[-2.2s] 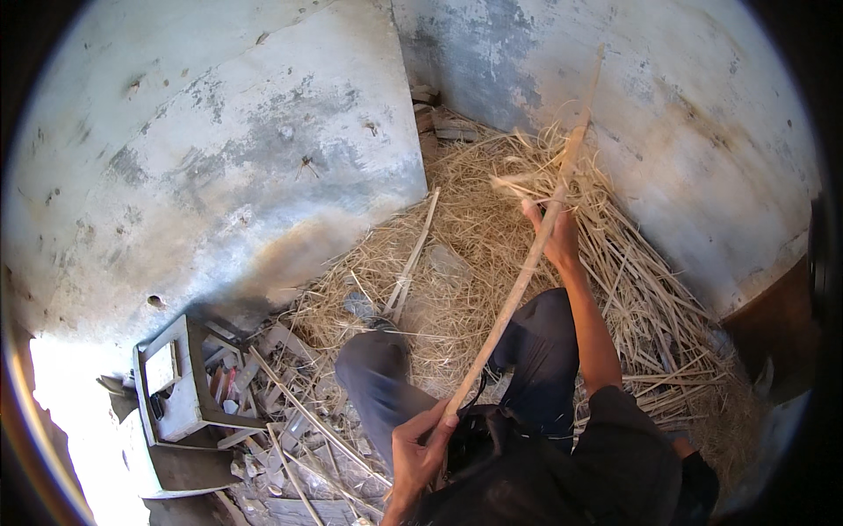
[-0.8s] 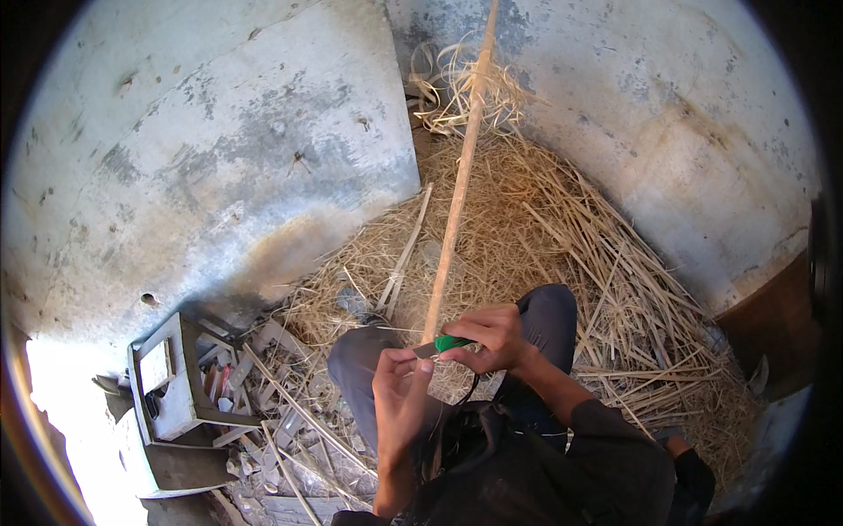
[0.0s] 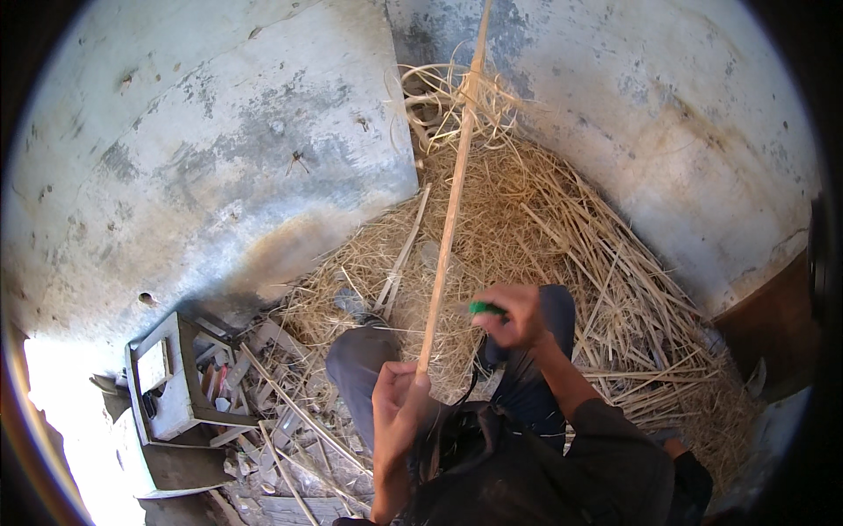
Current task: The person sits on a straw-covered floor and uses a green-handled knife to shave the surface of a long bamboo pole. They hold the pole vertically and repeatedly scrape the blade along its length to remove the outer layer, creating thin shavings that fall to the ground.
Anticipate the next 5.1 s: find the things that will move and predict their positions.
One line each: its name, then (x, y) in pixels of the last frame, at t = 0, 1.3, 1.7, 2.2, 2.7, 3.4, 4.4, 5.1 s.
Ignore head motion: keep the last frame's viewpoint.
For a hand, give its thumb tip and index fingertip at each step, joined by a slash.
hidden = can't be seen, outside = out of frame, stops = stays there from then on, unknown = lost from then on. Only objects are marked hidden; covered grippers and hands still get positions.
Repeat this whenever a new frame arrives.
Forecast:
long bamboo strip: (448, 237) (452, 247) (462, 245) (505, 276) (466, 246) (471, 256) (465, 264) (446, 278)
green-handled knife: (479, 308) (471, 315) (472, 298) (546, 209) (458, 325) (500, 275) (499, 241) (492, 222)
left hand: (425, 377)/(419, 369) (420, 380)/(422, 377) (427, 388)/(419, 382) (436, 422)/(427, 413) (429, 382)/(409, 372) (433, 399)/(413, 392) (430, 407)/(411, 403) (417, 408)/(411, 402)
right hand: (474, 314)/(479, 298) (465, 322)/(472, 304) (464, 308)/(473, 290) (526, 209)/(532, 210) (452, 335)/(459, 314) (486, 287)/(492, 271) (490, 251)/(493, 236) (486, 231)/(489, 219)

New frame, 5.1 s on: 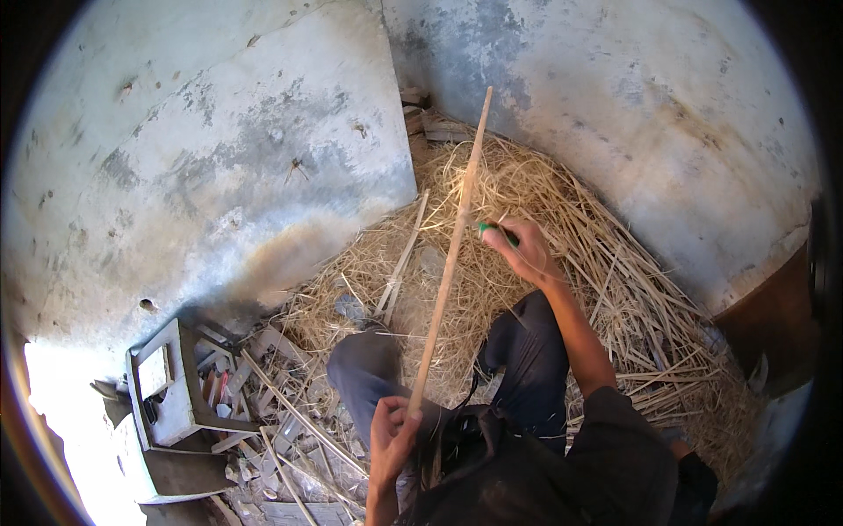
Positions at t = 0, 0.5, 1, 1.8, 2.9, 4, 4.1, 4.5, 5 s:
long bamboo strip: (445, 283) (458, 257) (454, 266) (279, 332) (291, 229) (451, 251) (450, 249) stops
green-handled knife: (490, 227) (476, 254) (481, 255) (513, 253) (499, 263) (461, 278) stops
left hand: (418, 412)/(412, 406) (428, 355)/(449, 354) (448, 320)/(449, 313) (337, 284)/(324, 287) (297, 220)/(290, 232) (433, 315)/(425, 304) (432, 317)/(423, 303) (432, 329)/(422, 315) (424, 343)/(416, 328)
right hand: (483, 236)/(486, 224) (458, 257)/(452, 246) (467, 255)/(464, 255) (500, 239)/(520, 206) (487, 249)/(501, 216) (455, 289)/(462, 273) stops

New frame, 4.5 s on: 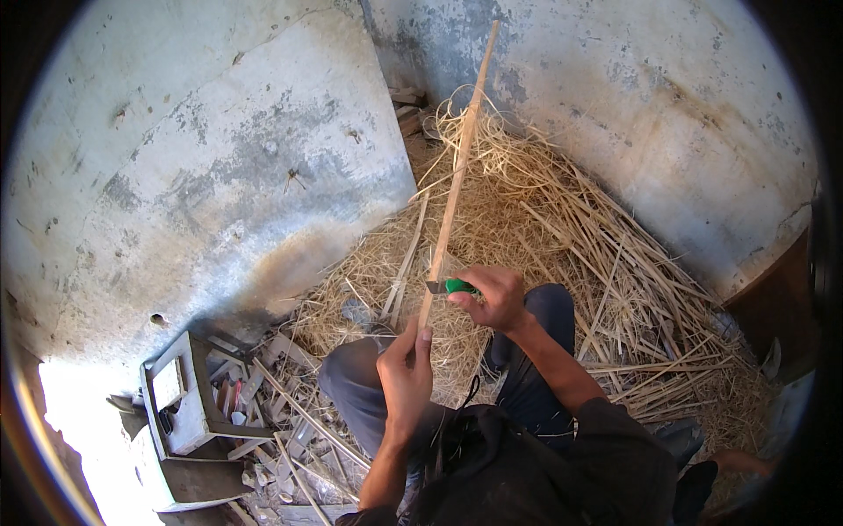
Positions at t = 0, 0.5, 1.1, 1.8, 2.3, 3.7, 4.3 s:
long bamboo strip: (441, 247) (437, 248) (457, 287) (418, 261) (423, 258) (427, 276) (431, 296)
green-handled knife: (453, 285) (449, 285) (497, 206) (444, 273) (436, 291) (445, 274) (452, 251)
left hand: (426, 332)/(417, 318) (420, 346)/(412, 331) (428, 391)/(426, 380) (404, 350)/(428, 351) (415, 341)/(416, 328) (418, 382)/(424, 370) (420, 405)/(426, 395)
right hand: (447, 297)/(457, 279) (447, 293)/(457, 277) (490, 212)/(499, 209) (438, 283)/(442, 252) (433, 305)/(435, 282) (439, 283)/(445, 266) (446, 257)/(453, 247)

